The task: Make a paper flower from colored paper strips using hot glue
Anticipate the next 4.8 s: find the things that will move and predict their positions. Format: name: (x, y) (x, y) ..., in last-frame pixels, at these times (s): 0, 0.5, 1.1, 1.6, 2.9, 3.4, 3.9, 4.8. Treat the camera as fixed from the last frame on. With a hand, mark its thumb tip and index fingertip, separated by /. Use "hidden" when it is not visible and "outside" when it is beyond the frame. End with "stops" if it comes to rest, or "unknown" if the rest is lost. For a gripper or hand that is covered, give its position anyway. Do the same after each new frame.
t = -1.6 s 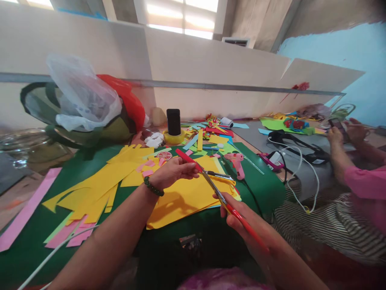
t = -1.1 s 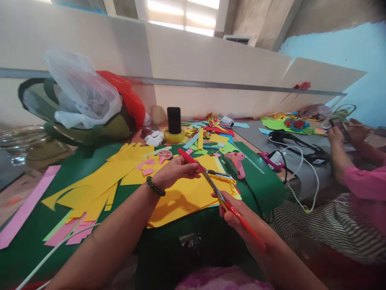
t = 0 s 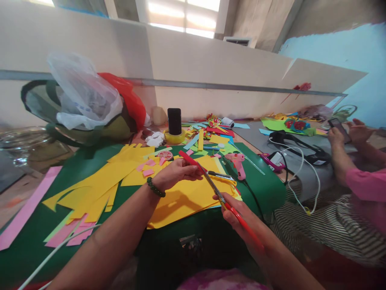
scissors with red and yellow handles: (229, 207) (228, 206) (255, 172) (259, 173) stops
folded red paper strip: (191, 160) (190, 160) (183, 154) (191, 150) (183, 153) (187, 155) (187, 158) (184, 161)
left hand: (202, 167)/(203, 172) (202, 166)/(201, 171) (195, 163)/(191, 166) (199, 165)/(193, 161) (186, 151)/(188, 155) (191, 153)/(189, 158) (193, 156)/(188, 160) (189, 158)/(185, 164)
right hand: (223, 210)/(212, 201) (219, 209)/(210, 201) (255, 173)/(256, 169) (186, 153)/(188, 140) (184, 147)/(181, 140) (182, 149)/(183, 140) (186, 146)/(187, 139) (190, 154)/(186, 154)

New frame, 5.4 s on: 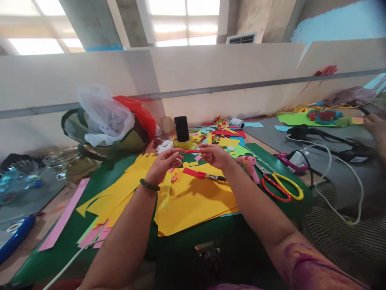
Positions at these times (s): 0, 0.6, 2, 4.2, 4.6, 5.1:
scissors with red and yellow handles: (271, 179) (271, 179) (271, 179) hidden (247, 210) (246, 210)
folded red paper strip: (191, 151) (184, 153) (195, 163) (196, 166) stops
left hand: (185, 154)/(185, 154) (190, 157)/(186, 160) (200, 161)/(194, 164) (204, 170)/(202, 171) (206, 172)/(204, 173) (206, 172)/(205, 174)
right hand: (196, 151)/(199, 147) (185, 158)/(189, 159) (219, 177)/(221, 170) unknown

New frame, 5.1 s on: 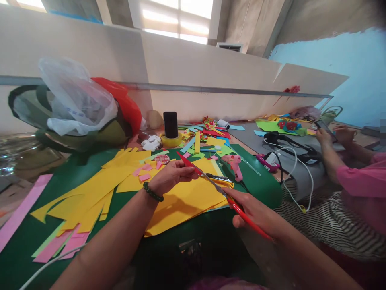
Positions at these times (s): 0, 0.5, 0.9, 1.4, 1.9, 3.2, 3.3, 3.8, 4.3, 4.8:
scissors with red and yellow handles: (234, 204) (233, 204) (233, 203) (233, 204) (231, 202) (229, 201) (229, 201) (227, 199) stops
folded red paper strip: (189, 164) (190, 165) (190, 165) (191, 166) (190, 165) (191, 169) (191, 169) (192, 171) (194, 173) (198, 177)
left hand: (199, 168)/(196, 171) (200, 169)/(197, 172) (199, 170)/(197, 172) (198, 168)/(194, 171) (198, 169)/(197, 172) (197, 173)/(193, 173) (197, 173)/(193, 173) (197, 176)/(194, 174) (197, 177)/(196, 177) (195, 181)/(199, 178)
right hand: (229, 223)/(213, 188) (228, 222)/(213, 192) (222, 221)/(215, 193) (220, 221)/(215, 195) (218, 222)/(216, 189) (219, 215)/(219, 187) (219, 215)/(219, 187) (216, 212)/(217, 186) (213, 210)/(215, 184) (213, 212)/(215, 184)

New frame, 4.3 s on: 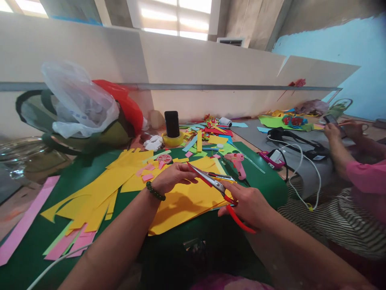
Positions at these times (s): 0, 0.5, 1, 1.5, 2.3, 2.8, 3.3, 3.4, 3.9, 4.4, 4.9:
scissors with red and yellow handles: (227, 197) (228, 197) (230, 192) (247, 170) (254, 171) stops
folded red paper strip: (197, 172) (200, 176) (202, 180) (191, 158) (196, 171) (195, 172) (199, 175) (200, 175) (198, 175) (203, 173) (197, 178)
left hand: (199, 177)/(198, 176) (197, 180)/(201, 177) (203, 180)/(201, 180) (192, 160)/(190, 159) (197, 160)/(198, 159) (202, 167)/(199, 172) (207, 176)/(203, 177) (207, 176)/(203, 178) (202, 177)/(198, 176) (202, 182)/(199, 181) (201, 177)/(194, 175)
right hand: (216, 209)/(217, 183) (216, 211)/(218, 182) (220, 192)/(220, 175) (247, 168)/(250, 164) (204, 164)/(206, 163) (196, 166)/(196, 164) (202, 172)/(200, 163) (202, 173)/(201, 162) (200, 167)/(200, 158) (204, 162)/(208, 155) (197, 166)/(200, 157)

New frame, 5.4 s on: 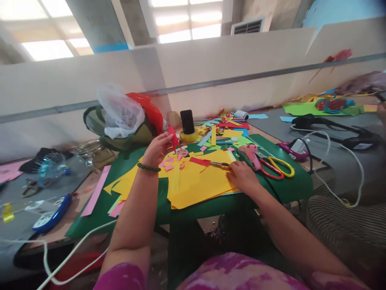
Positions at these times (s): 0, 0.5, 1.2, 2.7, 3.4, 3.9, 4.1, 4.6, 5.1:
folded red paper strip: (174, 139) (171, 149) (168, 162) (188, 169) (190, 170) stops
right hand: (228, 172)/(227, 171) (192, 187)/(189, 181) (196, 190)/(194, 183) (192, 167)/(193, 165) (192, 168)/(192, 165) (195, 166)/(195, 165) (198, 170)/(196, 167) (197, 170)/(197, 169) (195, 170)/(194, 167)

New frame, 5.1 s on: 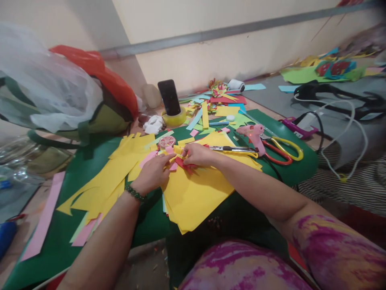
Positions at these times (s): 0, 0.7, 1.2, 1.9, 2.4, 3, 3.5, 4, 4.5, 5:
folded red paper strip: (183, 164) (185, 167) (183, 167) (166, 164) (160, 173) stops
pink hot glue gun: (253, 135) (253, 135) (253, 135) (253, 135) (252, 134) (207, 153) (192, 158) (193, 157) (191, 160) (192, 155)
left hand: (167, 167)/(175, 156) (174, 167)/(179, 166) (175, 166)/(179, 163) (168, 154)/(169, 156) (169, 171)/(171, 168) (169, 173)/(172, 169) (167, 175)/(168, 176) (167, 175)/(166, 177) (167, 175)/(167, 177) (166, 175)/(169, 175)
right hand: (185, 164)/(183, 160) (184, 166)/(183, 160) (187, 168)/(184, 162) (187, 146)/(190, 140) (243, 144)/(251, 145) (201, 162)/(209, 167) (185, 166)/(203, 173) (187, 167)/(206, 174) stops

